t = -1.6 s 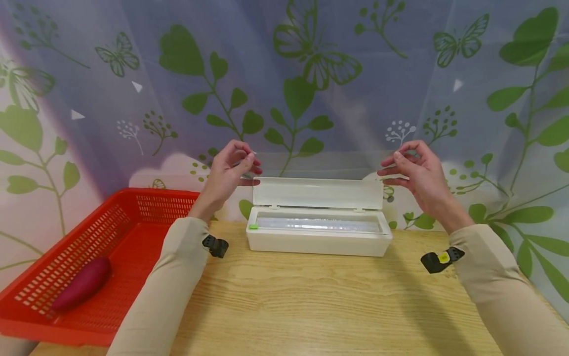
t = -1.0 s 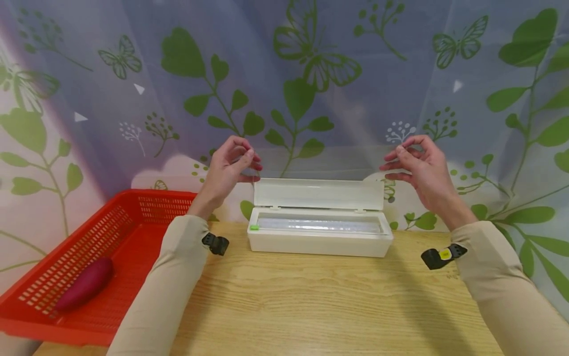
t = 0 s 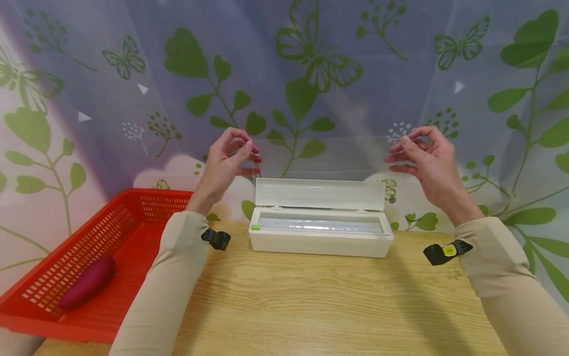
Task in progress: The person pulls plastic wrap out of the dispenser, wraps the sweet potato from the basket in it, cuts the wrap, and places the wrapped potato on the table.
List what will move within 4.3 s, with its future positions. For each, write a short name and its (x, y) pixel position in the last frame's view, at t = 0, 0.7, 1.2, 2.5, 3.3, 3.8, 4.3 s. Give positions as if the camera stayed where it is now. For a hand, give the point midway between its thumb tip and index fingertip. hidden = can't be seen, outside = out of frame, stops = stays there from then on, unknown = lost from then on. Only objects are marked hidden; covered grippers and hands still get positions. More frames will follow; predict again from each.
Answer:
clear plastic wrap sheet: (322, 181) (323, 185) (324, 198) (323, 236) (324, 262) (321, 277) (321, 283)
left hand: (255, 145) (253, 154) (253, 174) (257, 238) (260, 271) (273, 298) (272, 311)
right hand: (398, 142) (405, 152) (410, 177) (394, 241) (385, 282) (373, 307) (369, 322)

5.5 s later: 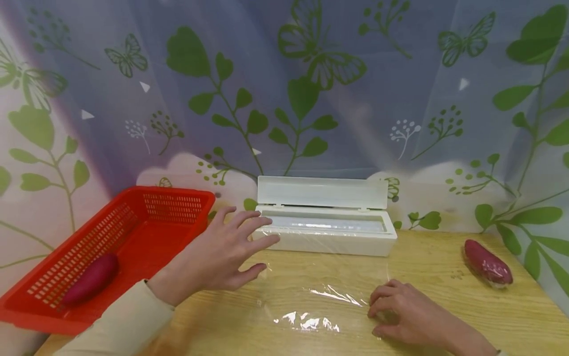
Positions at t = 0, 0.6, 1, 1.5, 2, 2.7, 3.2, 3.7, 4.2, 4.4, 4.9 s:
left hand: (272, 249) (242, 239) (210, 239) (181, 237) (150, 247) (124, 269) (116, 274) (116, 268) (121, 268) (123, 265) (125, 261)

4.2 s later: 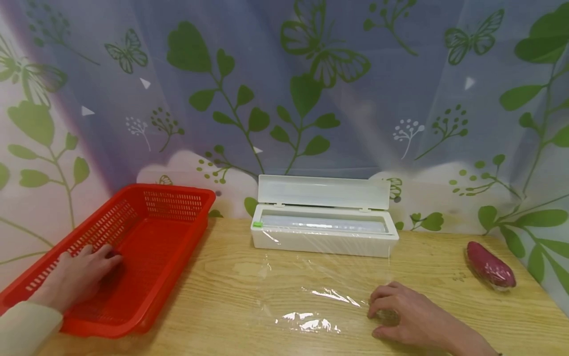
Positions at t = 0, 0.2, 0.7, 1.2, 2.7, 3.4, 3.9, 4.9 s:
purple sweet potato: hidden hidden hidden hidden (166, 197) (189, 199) (215, 202) (250, 208)
left hand: (121, 265) (123, 263) (125, 258) (131, 247) (177, 206) (199, 209) (222, 211) (257, 220)

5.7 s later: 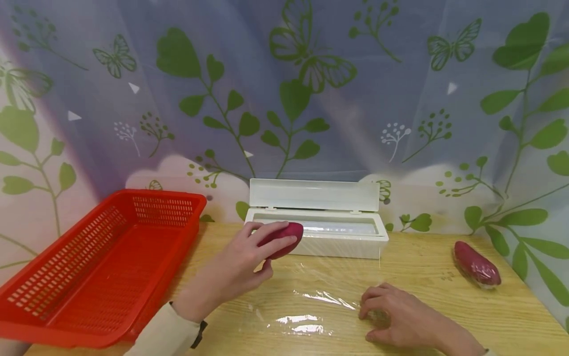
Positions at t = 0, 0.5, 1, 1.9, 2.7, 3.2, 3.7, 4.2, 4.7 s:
purple sweet potato: (277, 240) (292, 258) (307, 274) (310, 285) (306, 274) stops
clear plastic wrap sheet: (316, 287) (315, 287) (318, 290) (317, 293) (315, 291) (315, 288) (316, 281) (316, 269) (314, 263)
left hand: (283, 246) (299, 261) (316, 276) (312, 280) (267, 315) (257, 314) (260, 296) (260, 274) (260, 254)
right hand: (359, 322) (359, 323) (358, 324) (370, 302) (376, 315) (372, 326) (373, 315) (374, 278) (366, 261)

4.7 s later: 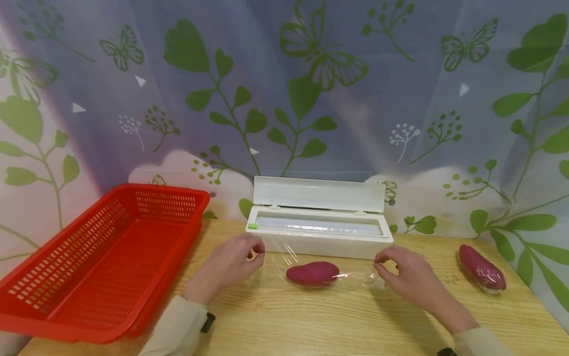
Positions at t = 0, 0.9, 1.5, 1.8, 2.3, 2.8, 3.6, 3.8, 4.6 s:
purple sweet potato: (313, 273) (313, 273) (313, 268) (315, 268) (316, 266) (315, 263) (317, 260) (318, 261) (307, 261)
clear plastic wrap sheet: (318, 263) (316, 262) (319, 264) (321, 264) (321, 263) (320, 261) (321, 259) (321, 259) (307, 259)
left hand: (263, 253) (264, 253) (298, 264) (314, 269) (314, 263) (309, 258) (311, 254) (312, 255) (262, 224)
right hand: (370, 262) (366, 260) (366, 262) (371, 259) (358, 264) (329, 266) (329, 262) (336, 265) (342, 254)

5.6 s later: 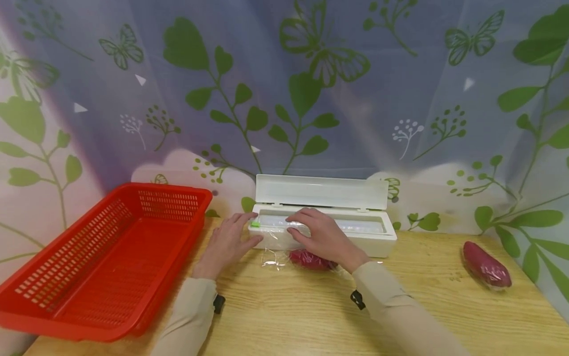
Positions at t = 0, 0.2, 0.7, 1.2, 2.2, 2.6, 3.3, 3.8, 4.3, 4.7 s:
green cutter slider: (255, 223) (255, 223) (255, 223) (254, 223) (264, 226) (268, 225) (292, 227) (317, 229) (328, 230) (347, 230)
right hand: (288, 224) (280, 223) (264, 223) (258, 223) (266, 224) (268, 225) (293, 227) (315, 229) (327, 229) (346, 231)

